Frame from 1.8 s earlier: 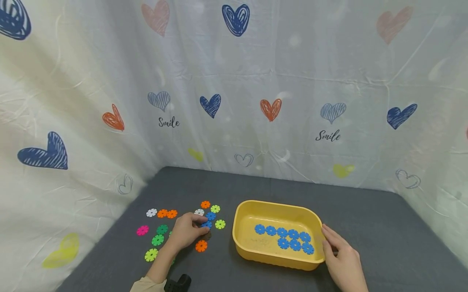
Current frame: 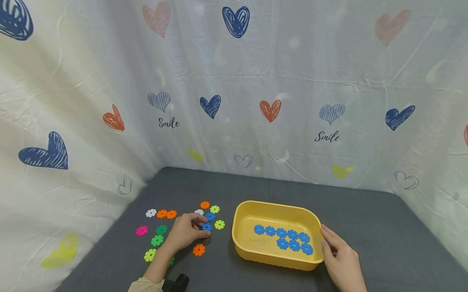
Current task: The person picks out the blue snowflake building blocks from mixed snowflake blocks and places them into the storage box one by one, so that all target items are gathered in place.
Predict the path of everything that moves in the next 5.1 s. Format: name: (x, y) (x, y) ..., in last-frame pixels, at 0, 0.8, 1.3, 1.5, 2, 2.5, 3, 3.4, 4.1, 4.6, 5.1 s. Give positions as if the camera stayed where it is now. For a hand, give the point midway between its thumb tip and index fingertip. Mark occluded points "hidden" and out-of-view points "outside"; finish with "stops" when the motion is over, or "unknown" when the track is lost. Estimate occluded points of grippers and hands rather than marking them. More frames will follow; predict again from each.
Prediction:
blue snowflake block: (207, 227) (207, 226) (207, 219) (210, 217) (215, 217) (223, 220) (229, 224) (245, 227) (265, 238) (266, 241) (268, 243)
left hand: (208, 228) (208, 227) (208, 220) (209, 219) (216, 218) (224, 222) (230, 227) (246, 230) (266, 239) stops

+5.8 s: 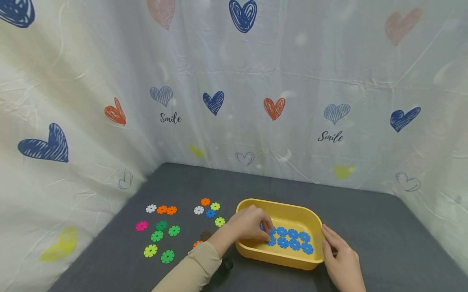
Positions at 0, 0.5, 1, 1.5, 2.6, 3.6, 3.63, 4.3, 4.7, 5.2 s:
left hand: (270, 236) (270, 236) (270, 235) (228, 203) (211, 214) (211, 216) (211, 216) (212, 219) stops

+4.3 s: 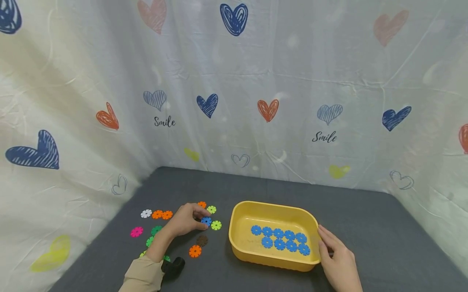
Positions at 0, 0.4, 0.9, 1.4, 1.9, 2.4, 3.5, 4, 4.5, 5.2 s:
blue snowflake block: (206, 221) (206, 223) (206, 223) (206, 225) (207, 225) (205, 225) (206, 217) (217, 207) (237, 216) (252, 230)
left hand: (208, 222) (208, 224) (208, 224) (208, 226) (208, 227) (208, 227) (209, 219) (219, 209) (240, 218) (253, 233)

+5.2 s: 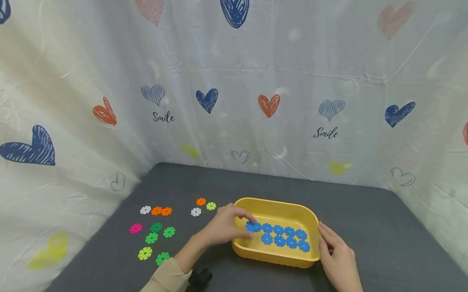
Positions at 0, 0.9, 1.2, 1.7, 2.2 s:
blue snowflake block: (252, 226) (253, 234) (254, 236) stops

